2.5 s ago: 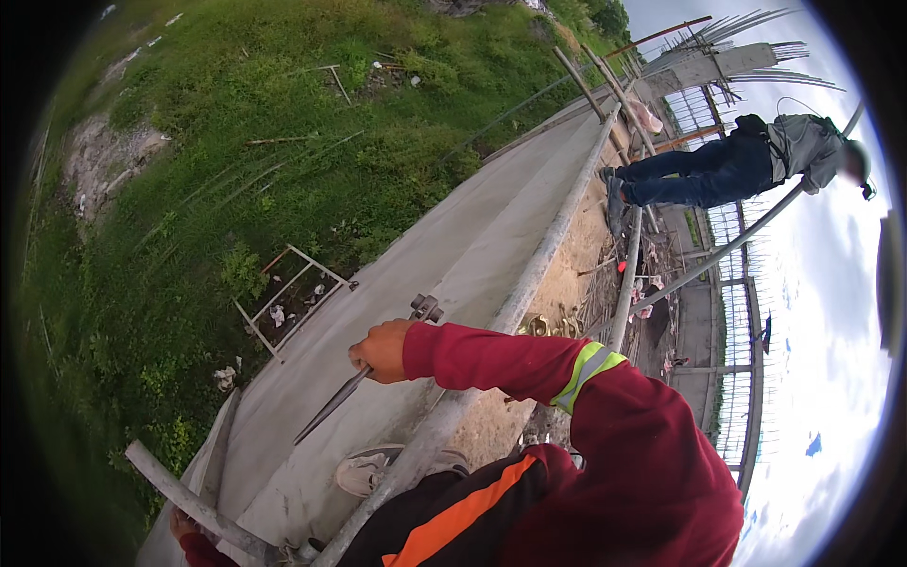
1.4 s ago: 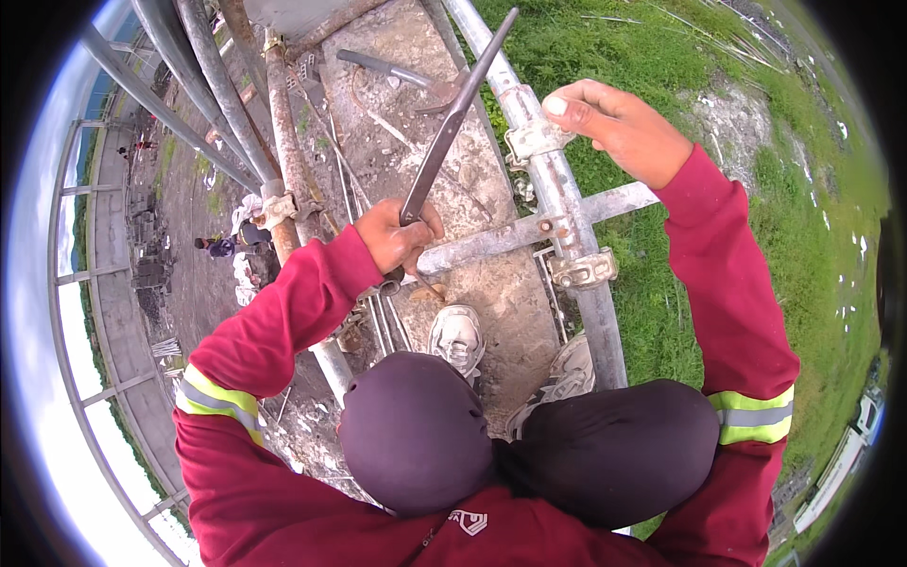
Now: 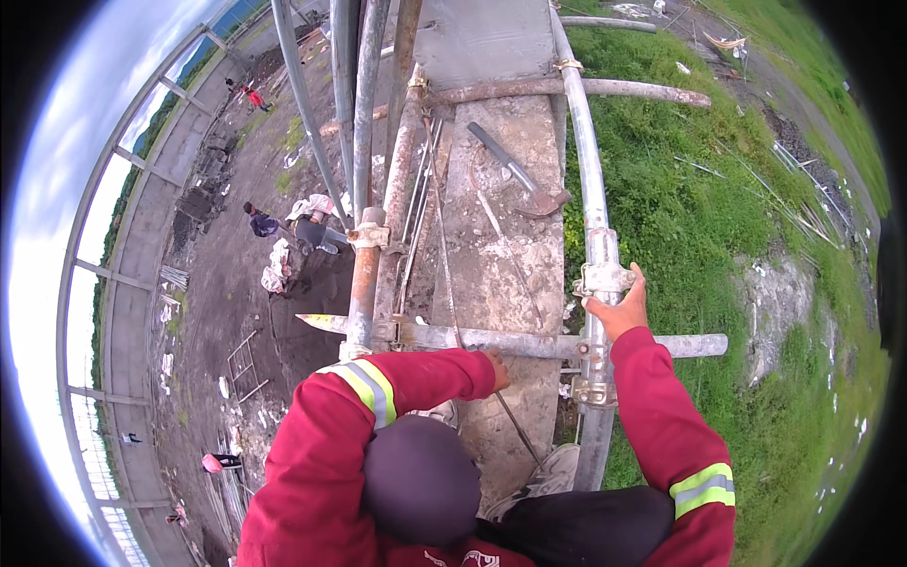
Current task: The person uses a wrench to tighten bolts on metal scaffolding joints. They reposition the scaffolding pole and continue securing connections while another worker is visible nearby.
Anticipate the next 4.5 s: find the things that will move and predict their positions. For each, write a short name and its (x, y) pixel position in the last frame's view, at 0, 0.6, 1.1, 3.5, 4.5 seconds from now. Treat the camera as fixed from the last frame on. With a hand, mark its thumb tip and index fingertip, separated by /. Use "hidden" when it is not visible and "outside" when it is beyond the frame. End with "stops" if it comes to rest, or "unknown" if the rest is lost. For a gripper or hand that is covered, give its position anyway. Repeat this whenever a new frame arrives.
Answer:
dark ratchet wrench with pointed handle: (507, 411) (521, 413) (527, 424) hidden hidden
left hand: (482, 390)/(490, 385) (509, 405)/(513, 401) (513, 416)/(518, 413) (438, 134)/(435, 135) (624, 191)/(628, 188)
right hand: (591, 300)/(636, 265) (519, 158)/(511, 176) (416, 173)/(434, 197) (574, 323)/(632, 288) (597, 322)/(649, 291)

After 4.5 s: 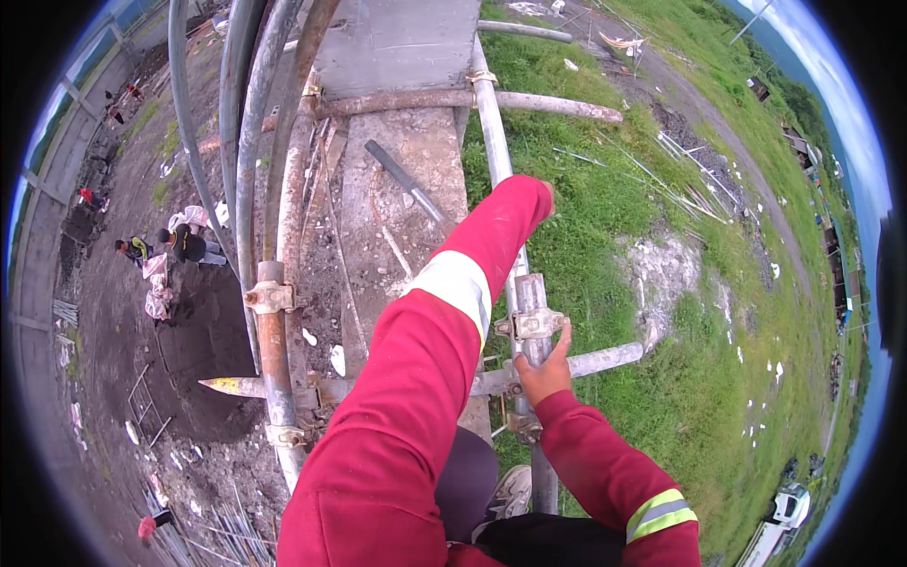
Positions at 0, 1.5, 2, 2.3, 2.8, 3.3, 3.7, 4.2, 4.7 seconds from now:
left hand: (534, 213)/(536, 208) (530, 253)/(522, 243) (587, 296)/(578, 285) (603, 316)/(595, 306) (619, 337)/(612, 327) (622, 345)/(616, 335) (622, 343)/(615, 334) (587, 275)/(578, 269) (659, 394)/(669, 321)
right hand: (523, 358)/(573, 322) outside unknown

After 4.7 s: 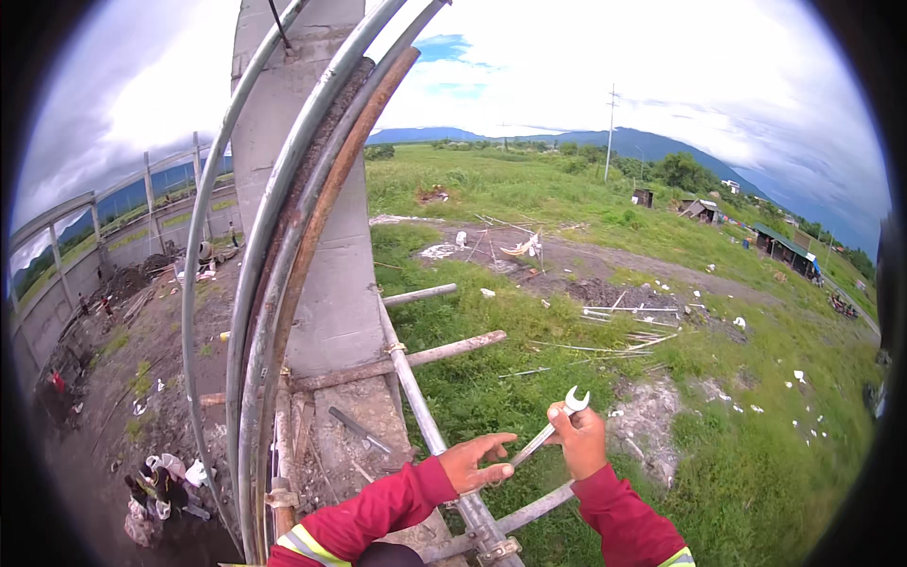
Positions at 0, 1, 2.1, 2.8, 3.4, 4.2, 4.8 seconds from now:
silver combination wrench: (547, 431) (409, 477) (412, 510) (457, 557) (448, 554) (433, 563) (433, 557)
left hand: (510, 471)/(511, 438) (399, 488)/(382, 488) (400, 513)/(390, 513) outside (436, 562)/outside outside (418, 566)/(416, 566)
right hand: (549, 411)/(547, 409) (521, 469)/(519, 468) (466, 515)/(480, 502) (490, 503)/(492, 500) (534, 527)/(518, 547) (519, 517)/(501, 536) unknown

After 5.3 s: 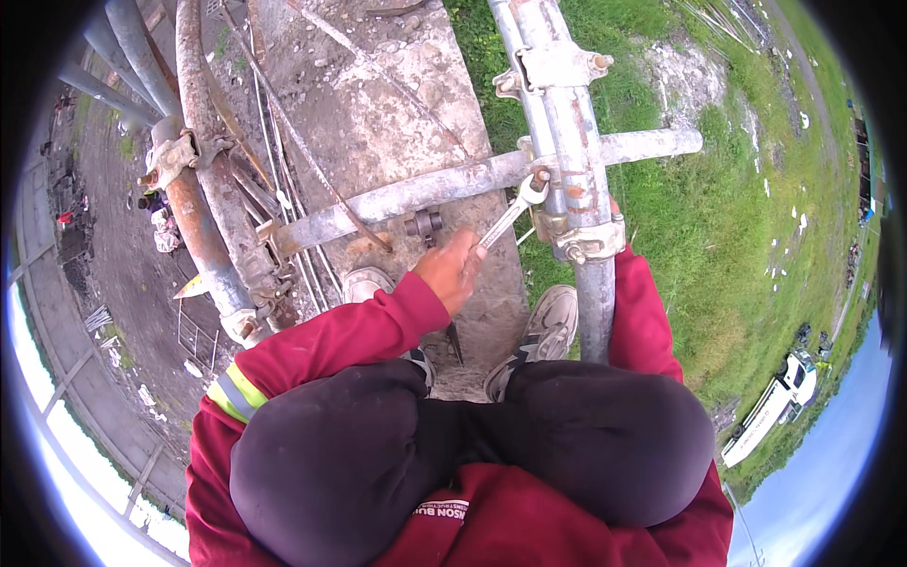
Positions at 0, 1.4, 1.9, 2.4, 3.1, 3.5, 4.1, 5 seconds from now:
silver combination wrench: (502, 225) (483, 200) (485, 195) (482, 194) (502, 118) (486, 214) (504, 215) (475, 165)
left hand: (484, 251)/(473, 253) (467, 222)/(447, 230) (468, 213)/(447, 214) (467, 203)/(441, 213) (486, 117)/(444, 80) (469, 241)/(448, 252) (501, 235)/(493, 253) (461, 175)/(431, 177)

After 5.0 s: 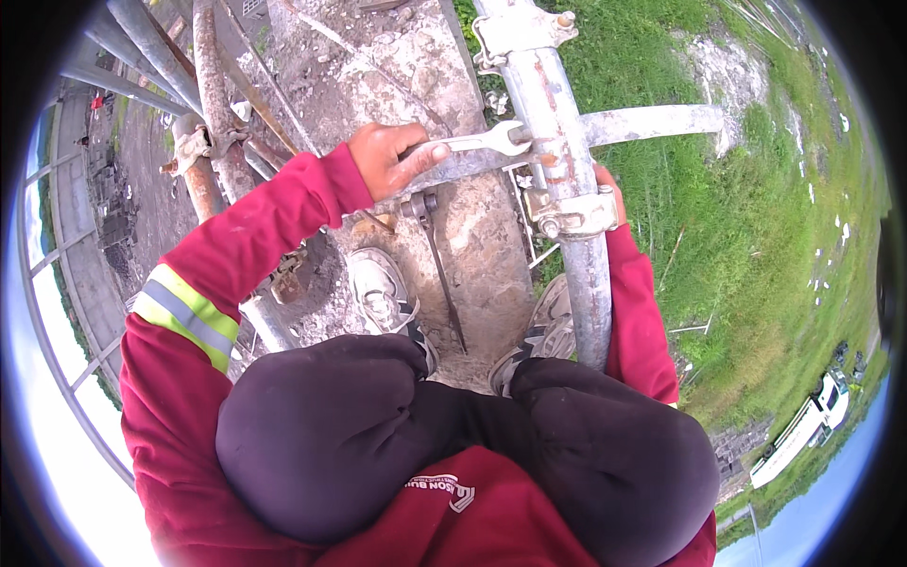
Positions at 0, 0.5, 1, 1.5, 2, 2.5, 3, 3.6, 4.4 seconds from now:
silver combination wrench: (462, 143) (486, 196) (477, 189) (486, 113) (484, 101) (468, 68) (450, 105) (458, 203) (494, 206)
left hand: (444, 153)/(420, 158) (474, 220)/(462, 236) (467, 190)/(443, 216) (469, 117)/(437, 93) (474, 87)/(449, 74) (461, 37)/(431, 34) (397, 107)/(391, 81) (438, 231)/(446, 249) (475, 232)/(479, 256)
right hand: (586, 160)/(562, 159) (585, 162)/(562, 159) (593, 163)/(565, 159) (607, 166)/(579, 158) (670, 171)/(663, 158) (480, 130)/(483, 77) (432, 159)/(425, 174) (717, 106)/(707, 74) (573, 175)/(590, 141)

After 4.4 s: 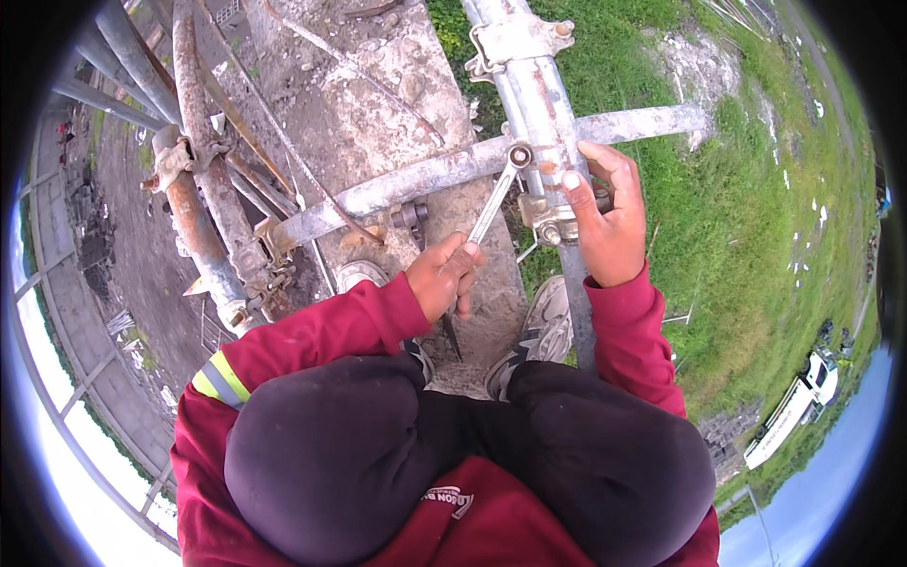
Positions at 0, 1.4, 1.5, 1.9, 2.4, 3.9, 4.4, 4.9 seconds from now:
silver combination wrench: (488, 214) (484, 218) (486, 221) (468, 107) (457, 143) (466, 107) (458, 191) (472, 110)
left hand: (470, 241)/(473, 264) (474, 246)/(470, 264) (474, 246)/(472, 265) (445, 81)/(423, 74) (428, 141)/(387, 146) (446, 88)/(406, 66) (441, 218)/(415, 228) (443, 113)/(411, 78)
right hand: (568, 181)/(584, 148) (566, 176)/(585, 143) (566, 177)/(584, 144) (572, 172)/(584, 144) (573, 174)/(582, 146) (583, 170)/(586, 148) stops

